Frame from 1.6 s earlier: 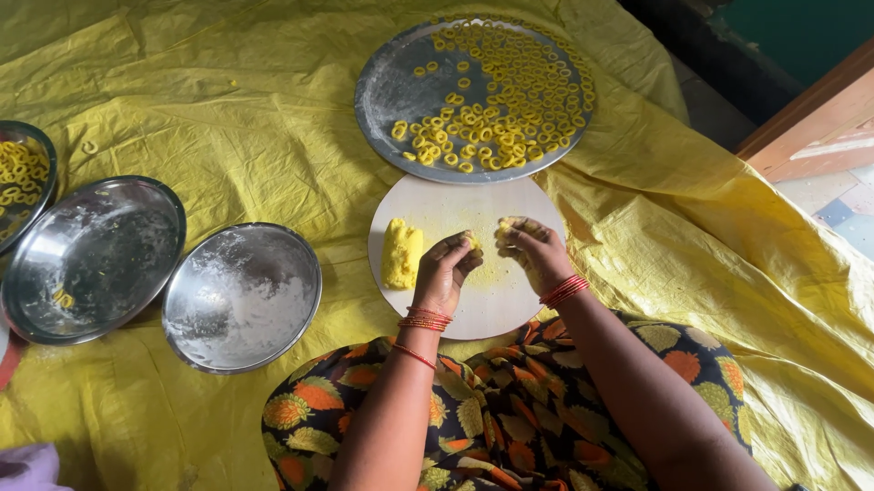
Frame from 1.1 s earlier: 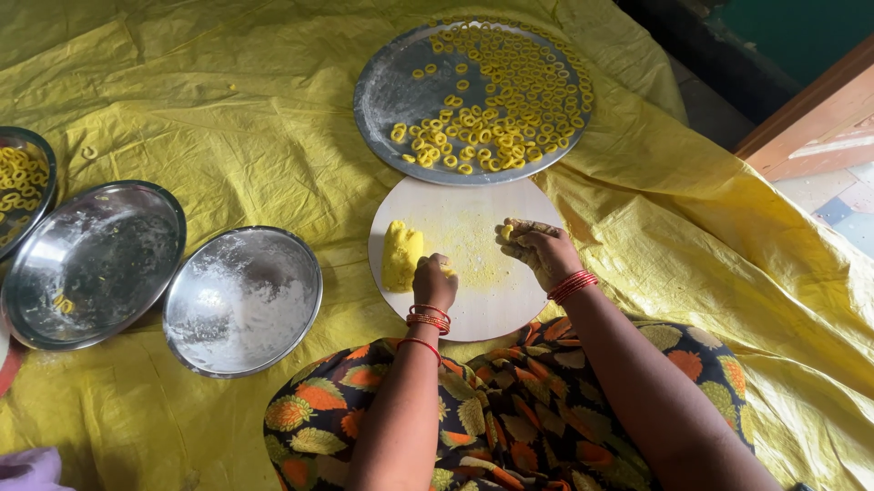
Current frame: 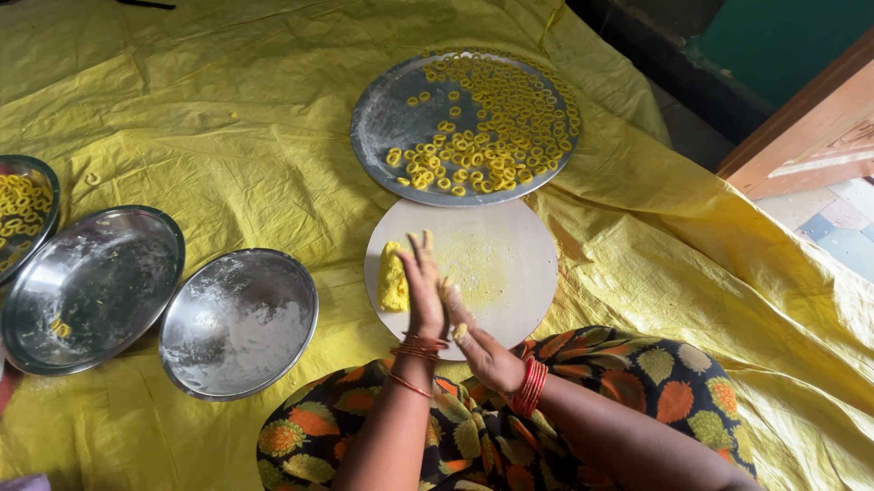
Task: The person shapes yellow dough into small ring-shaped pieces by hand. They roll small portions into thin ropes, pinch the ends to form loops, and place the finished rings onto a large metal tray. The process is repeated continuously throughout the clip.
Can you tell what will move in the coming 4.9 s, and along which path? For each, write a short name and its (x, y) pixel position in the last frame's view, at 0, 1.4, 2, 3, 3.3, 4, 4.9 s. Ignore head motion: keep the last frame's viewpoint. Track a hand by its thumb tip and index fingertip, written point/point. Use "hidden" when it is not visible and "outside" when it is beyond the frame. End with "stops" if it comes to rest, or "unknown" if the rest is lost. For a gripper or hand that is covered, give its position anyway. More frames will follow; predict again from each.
small yellow dough rope: hidden (447, 304) (453, 307) (420, 305) (410, 310) (414, 311) hidden
small yellow dough lump: hidden hidden hidden hidden hidden (419, 334) (445, 334)
left hand: (399, 255)/(415, 231) (388, 282)/(431, 251) (396, 286)/(451, 266) (359, 281)/(410, 239) (344, 285)/(390, 238) (328, 283)/(378, 234) (332, 276)/(367, 244)
right hand: (460, 329)/(455, 290) (455, 347)/(460, 276) (453, 334)/(461, 268) (434, 372)/(429, 297) (426, 384)/(421, 308) (437, 370)/(430, 308) (461, 330)/(454, 321)

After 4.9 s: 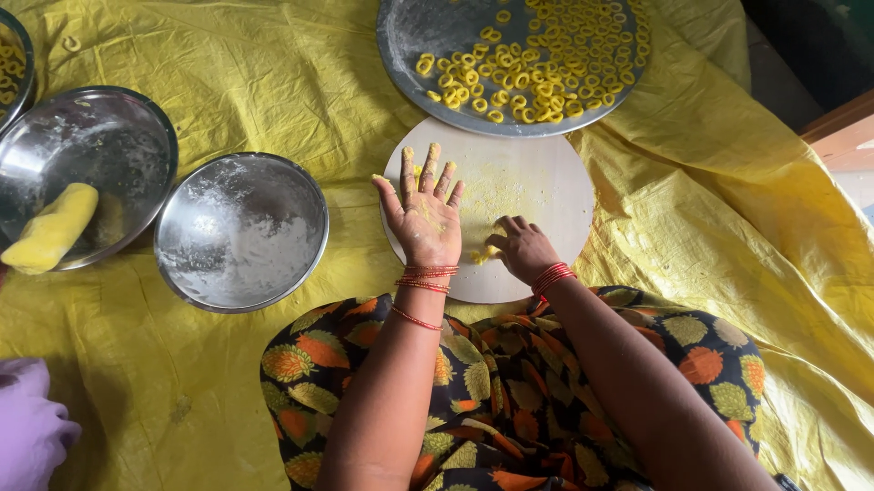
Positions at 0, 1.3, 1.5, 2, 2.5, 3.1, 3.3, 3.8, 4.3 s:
small yellow dough rope: hidden (505, 210) (492, 218) (488, 218) (488, 218) (488, 218) (488, 218) (458, 230) (465, 227)
left hand: (374, 179)/(411, 145) (422, 179)/(444, 165) (432, 185)/(476, 174) (419, 181)/(490, 149) (405, 190)/(460, 148) (406, 187)/(461, 144) (422, 189)/(479, 154) (379, 186)/(438, 136) (398, 194)/(455, 149)
right hand: (495, 255)/(488, 244) (504, 217)/(507, 208) (501, 227)/(503, 212) (507, 234)/(511, 190) (483, 275)/(488, 209) (483, 283)/(484, 209) (489, 269)/(501, 197) (526, 291)/(514, 210) (486, 310)/(485, 228)

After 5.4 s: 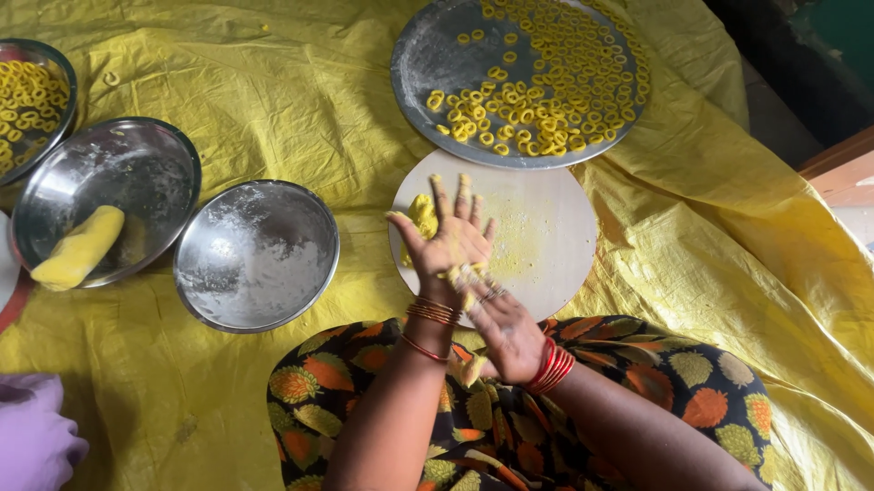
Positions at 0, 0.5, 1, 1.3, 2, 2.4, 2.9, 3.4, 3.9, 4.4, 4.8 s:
small yellow dough rope: (452, 274) (451, 273) (468, 263) (450, 269) (447, 276) (470, 260) (479, 254) (481, 251) (450, 255) (445, 256) (471, 247)
left hand: (386, 220)/(439, 170) (380, 220)/(437, 170) (406, 223)/(466, 180) (379, 218)/(431, 169) (383, 220)/(433, 172) (419, 222)/(479, 184) (430, 221)/(482, 182) (420, 218)/(475, 180) (390, 221)/(448, 171) (384, 223)/(446, 171) (396, 218)/(458, 171)
right hand: (476, 373)/(467, 293) (487, 367)/(481, 280) (487, 325)/(495, 247) (497, 350)/(509, 270) (470, 381)/(461, 293) (498, 341)/(503, 253) (492, 327)/(504, 245) (498, 312)/(515, 232) (481, 352)/(481, 265) (486, 360)/(481, 275) (505, 279)/(517, 230)

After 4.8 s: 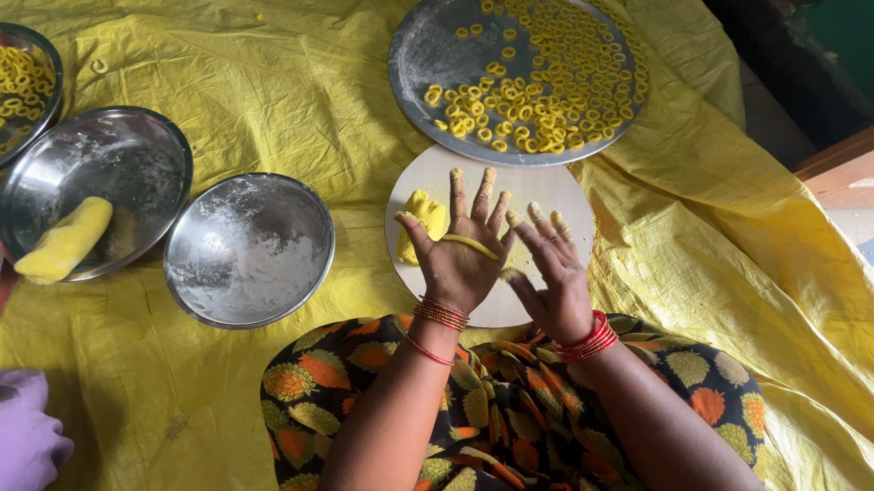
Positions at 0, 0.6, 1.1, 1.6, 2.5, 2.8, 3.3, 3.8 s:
small yellow dough rope: (471, 243) (530, 231) (531, 225) (529, 235) (528, 246) (525, 236) stops
left hand: (395, 213)/(458, 166) (508, 225)/(520, 221) (505, 225)/(507, 213) (514, 227)/(515, 217) (520, 239)/(523, 240) (513, 232)/(513, 226) (520, 238)/(515, 235) (514, 233)/(511, 226)
right hand: (505, 276)/(518, 226) (546, 231)/(547, 218) (559, 231)/(554, 218) (549, 229)/(546, 217) (535, 246)/(536, 234) (534, 245)/(536, 225) stops

